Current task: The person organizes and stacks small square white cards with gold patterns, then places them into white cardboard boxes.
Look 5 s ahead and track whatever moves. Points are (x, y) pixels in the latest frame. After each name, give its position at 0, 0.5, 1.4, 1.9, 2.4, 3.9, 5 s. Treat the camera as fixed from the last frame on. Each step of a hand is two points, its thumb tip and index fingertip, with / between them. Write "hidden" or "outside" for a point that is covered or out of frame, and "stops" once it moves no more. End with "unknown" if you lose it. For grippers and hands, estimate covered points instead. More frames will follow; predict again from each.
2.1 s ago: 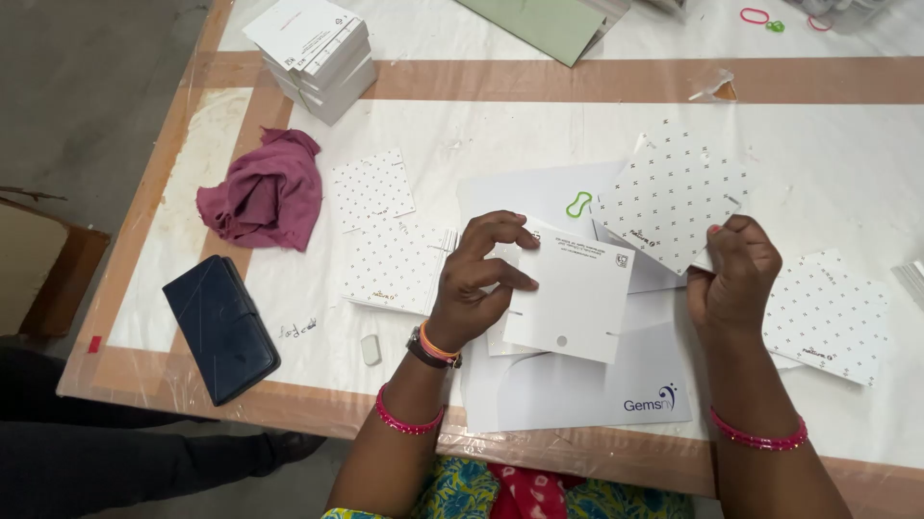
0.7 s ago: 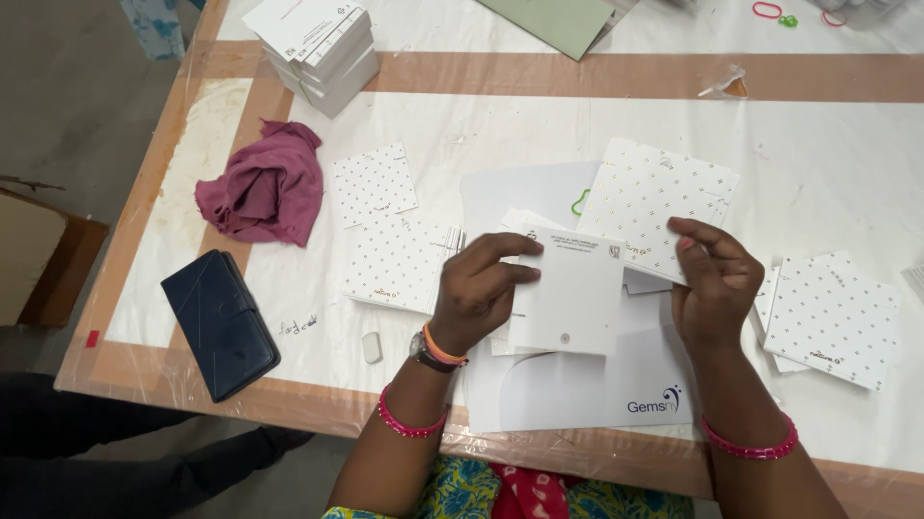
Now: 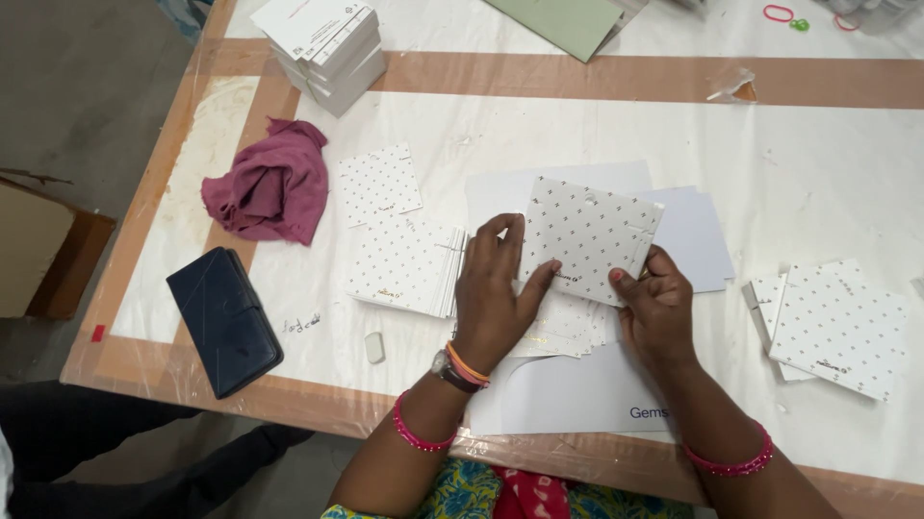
stack of white cards with gold pattern: (591, 239) (585, 241) (658, 207) (668, 205) (588, 237) (622, 225) (621, 238)
white card with gold pattern: (591, 239) (575, 245) (572, 278) (543, 296) (543, 296) hidden hidden
white card with gold pattern: hidden hidden hidden hidden (585, 236) (548, 300) (548, 300)
white card with gold pattern: hidden hidden hidden hidden hidden (622, 225) (555, 222)
left hand: (556, 264)/(518, 217) (521, 253)/(512, 250) (516, 268)/(513, 279) (506, 284)/(489, 268) (526, 255)/(521, 229) (515, 281)/(496, 256) (510, 247)/(503, 247)
right hand: (616, 270)/(615, 246) (614, 267)/(608, 251) (687, 242)/(687, 228) (696, 239)/(706, 223) (620, 259)/(608, 248) (648, 251)/(646, 235) (629, 258)/(609, 245)

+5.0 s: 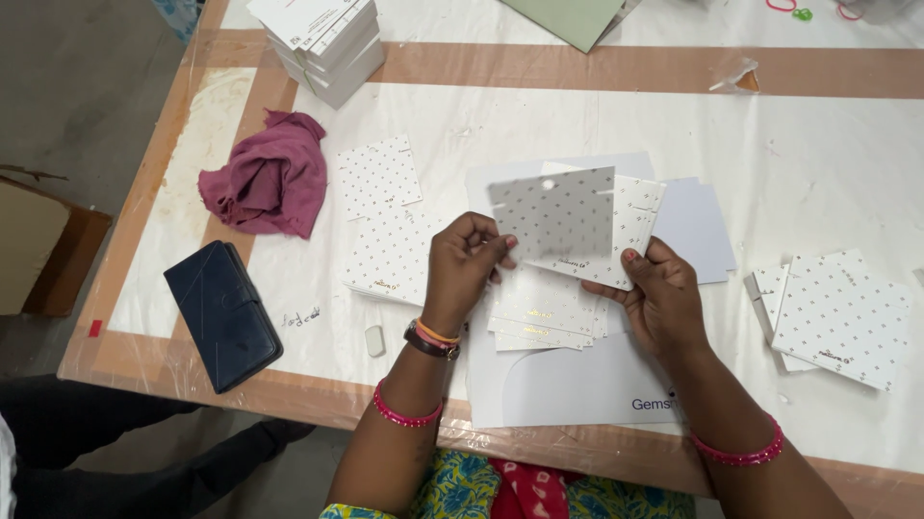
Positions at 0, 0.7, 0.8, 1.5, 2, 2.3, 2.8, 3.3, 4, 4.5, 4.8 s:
stack of white cards with gold pattern: (621, 231) (662, 198) (669, 194) (600, 224) (594, 227) (619, 229) (576, 232) (582, 232) (647, 190) (703, 187) (600, 226)
white card with gold pattern: (554, 215) (571, 211) (565, 218) (570, 306) (570, 306) (570, 306) hidden hidden hidden hidden hidden
white card with gold pattern: hidden hidden hidden (600, 224) (593, 227) (570, 223) (566, 228) (574, 229) (582, 270) (561, 283) (561, 307)
white card with gold pattern: hidden hidden hidden hidden hidden hidden hidden hidden hidden (703, 186) (601, 226)
left hand: (509, 241)/(502, 241) (516, 243)/(515, 239) (515, 240)/(514, 236) (530, 251)/(513, 216) (536, 245)/(523, 234) (510, 240)/(511, 232) (586, 295)/(500, 212) (576, 298)/(523, 218) (520, 261)/(523, 264) (506, 281)/(500, 259) (525, 250)/(501, 209)
right hand: (629, 251)/(609, 238) (670, 236)/(657, 221) (680, 233)/(669, 216) (636, 248)/(618, 235) (628, 251)/(610, 240) (632, 249)/(610, 242) (595, 273)/(594, 253) (599, 269)/(597, 248) (663, 238)/(667, 222) (699, 231)/(722, 197) (627, 256)/(620, 228)

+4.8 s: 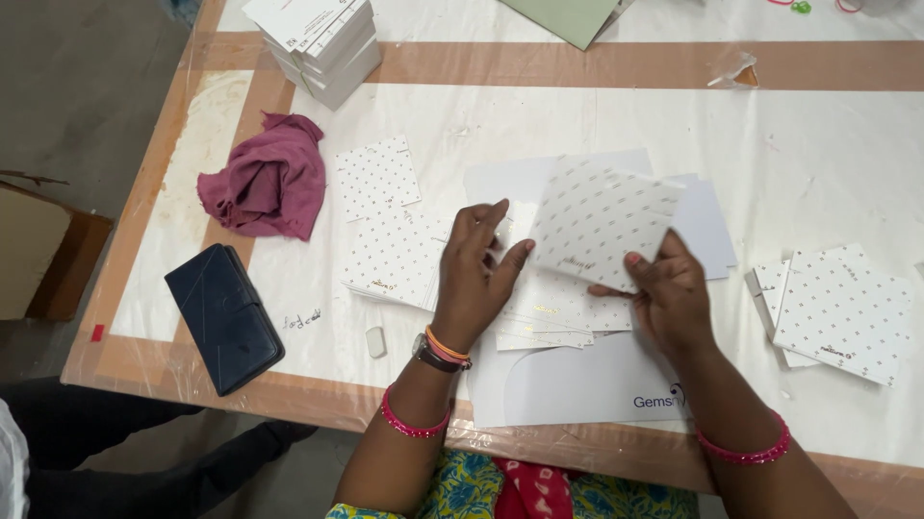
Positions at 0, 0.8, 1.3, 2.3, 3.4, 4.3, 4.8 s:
stack of white cards with gold pattern: (606, 223) (592, 233) (628, 203) (596, 231) (715, 163) (628, 212) (711, 170)
white card with gold pattern: (606, 223) (592, 233) (576, 264) (577, 312) hidden hidden hidden
white card with gold pattern: hidden hidden hidden (596, 231) (553, 264) (548, 279) hidden
white card with gold pattern: hidden hidden hidden hidden (715, 163) (571, 210) (544, 263)
left hand: (531, 247)/(506, 205) (538, 246)/(517, 224) (519, 255)/(525, 254) (577, 269)/(519, 210) (512, 273)/(505, 257) (515, 242)/(513, 236) (501, 252)/(497, 230)
right hand: (633, 254)/(626, 225) (621, 256)/(603, 238) (657, 240)/(635, 222) (627, 255)/(604, 245) (739, 210)/(725, 193) (656, 239)/(634, 240) (734, 215)/(716, 211)

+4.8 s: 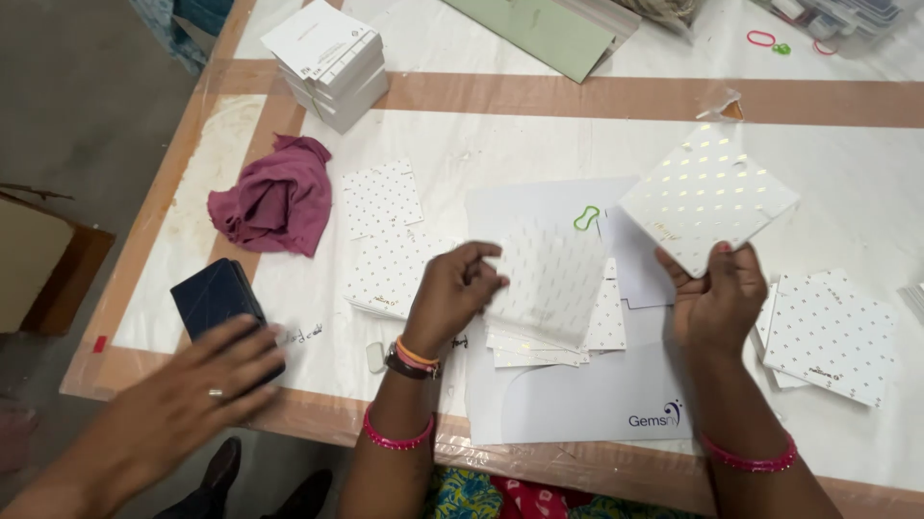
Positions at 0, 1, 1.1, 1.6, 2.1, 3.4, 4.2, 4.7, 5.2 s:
stack of white cards with gold pattern: (706, 199) (585, 249) (584, 250) (621, 208) (714, 196) (591, 238) (665, 215) (588, 247) (612, 232)
white card with gold pattern: (546, 284) (550, 319) (550, 319) hidden hidden hidden hidden hidden hidden
white card with gold pattern: (706, 199) (579, 253) (577, 254) (591, 272) (556, 284) (556, 317) hidden hidden hidden
white card with gold pattern: hidden hidden hidden hidden (714, 196) (582, 253) (562, 256) (558, 320) (558, 320)
white card with gold pattern: hidden hidden hidden hidden hidden hidden (665, 215) (588, 247) (568, 249)
left hand: (504, 272)/(500, 250) (536, 264)/(532, 254) (532, 264)/(530, 252) (527, 274)/(527, 275) (515, 294)/(511, 266) (539, 265)/(526, 249) (498, 281)/(515, 270) (561, 275)/(502, 214) (519, 263)/(517, 255)
right hand: (728, 243)/(711, 238) (625, 273)/(597, 264) (625, 275)/(597, 265) (654, 259)/(638, 257) (736, 239)/(728, 225) (627, 273)/(601, 263) (696, 246)/(689, 246) (629, 276)/(609, 264) (634, 268)/(615, 260)

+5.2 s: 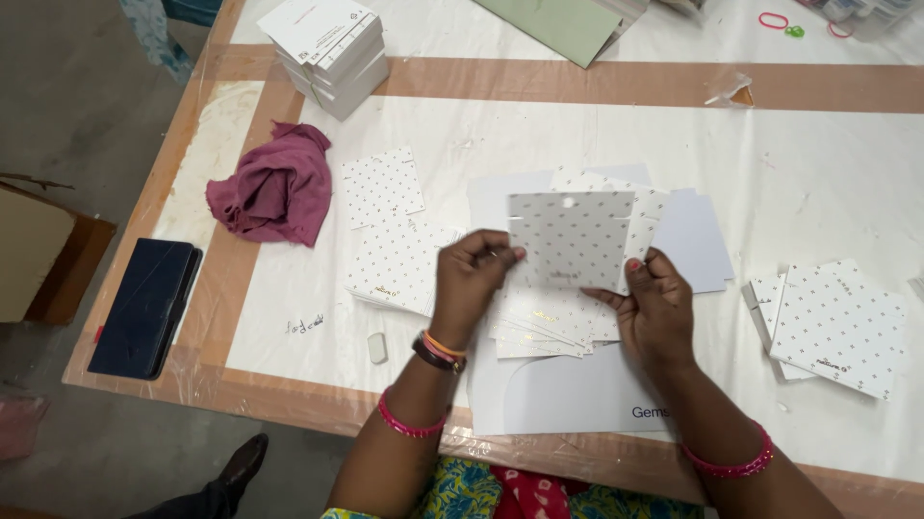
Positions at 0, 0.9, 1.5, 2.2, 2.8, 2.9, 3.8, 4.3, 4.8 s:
stack of white cards with gold pattern: (614, 223) (594, 241) (598, 228) (705, 191) (594, 240) (592, 242) (583, 225) (575, 267) (582, 255)
white card with gold pattern: (569, 241) (559, 318) (559, 318) hidden hidden hidden hidden hidden hidden
white card with gold pattern: hidden (593, 240) (574, 249) (552, 280) (574, 326) (574, 326) (574, 326) hidden hidden
white card with gold pattern: hidden hidden hidden (705, 191) (594, 240) (592, 242) (578, 259) (563, 252) (582, 255)
left hand: (520, 256)/(517, 248) (553, 265)/(508, 209) (527, 259)/(524, 252) (514, 280)/(509, 256) (583, 286)/(523, 219) (585, 286)/(528, 220) (534, 263)/(526, 257) (517, 248)/(505, 234) (600, 331)/(537, 229)
right hand: (636, 260)/(616, 252) (631, 273)/(615, 249) (625, 267)/(602, 251) (719, 235)/(711, 231) (627, 270)/(603, 254) (623, 271)/(600, 253) (649, 260)/(601, 253) (603, 303)/(598, 271) (600, 296)/(588, 257)

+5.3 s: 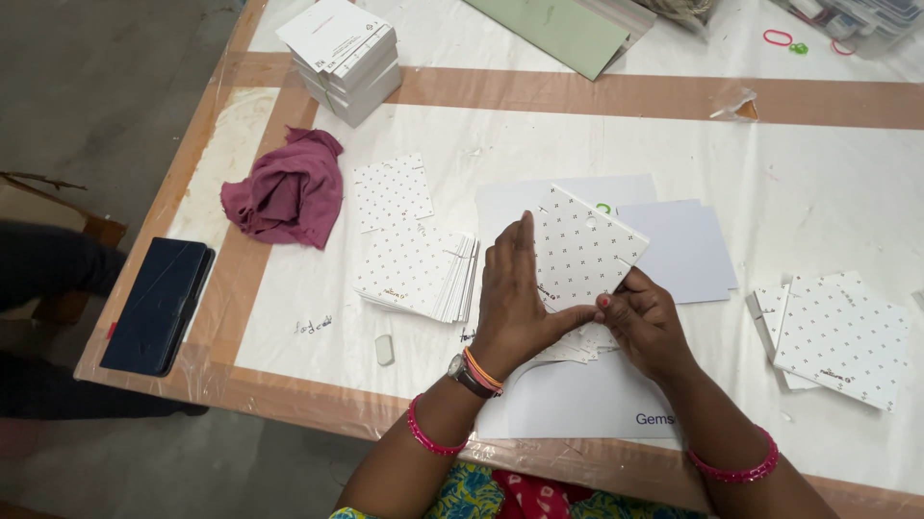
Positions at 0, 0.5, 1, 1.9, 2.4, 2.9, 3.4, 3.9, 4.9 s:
stack of white cards with gold pattern: (585, 252) (576, 256) (571, 270) (602, 236) (611, 231) (612, 230) (595, 239) (651, 208) (614, 233)
white card with gold pattern: hidden (576, 256) (571, 270) (602, 236) (611, 231) (612, 230) (587, 234) (579, 293) (547, 307)
left hand: (600, 322)/(525, 214) (558, 274)/(506, 195) (544, 267)/(516, 202) (500, 260)/(522, 246) (522, 265)/(526, 239) (540, 270)/(534, 246) (512, 243)/(508, 250) (516, 269)/(523, 266) (529, 273)/(509, 241)
right hand: (608, 295)/(591, 276) (616, 280)/(600, 284) (614, 282)/(596, 288) (641, 262)/(620, 258) (643, 262)/(627, 266) (641, 263)/(630, 270) (634, 264)/(617, 263) (671, 248)/(663, 242) (636, 269)/(632, 269)

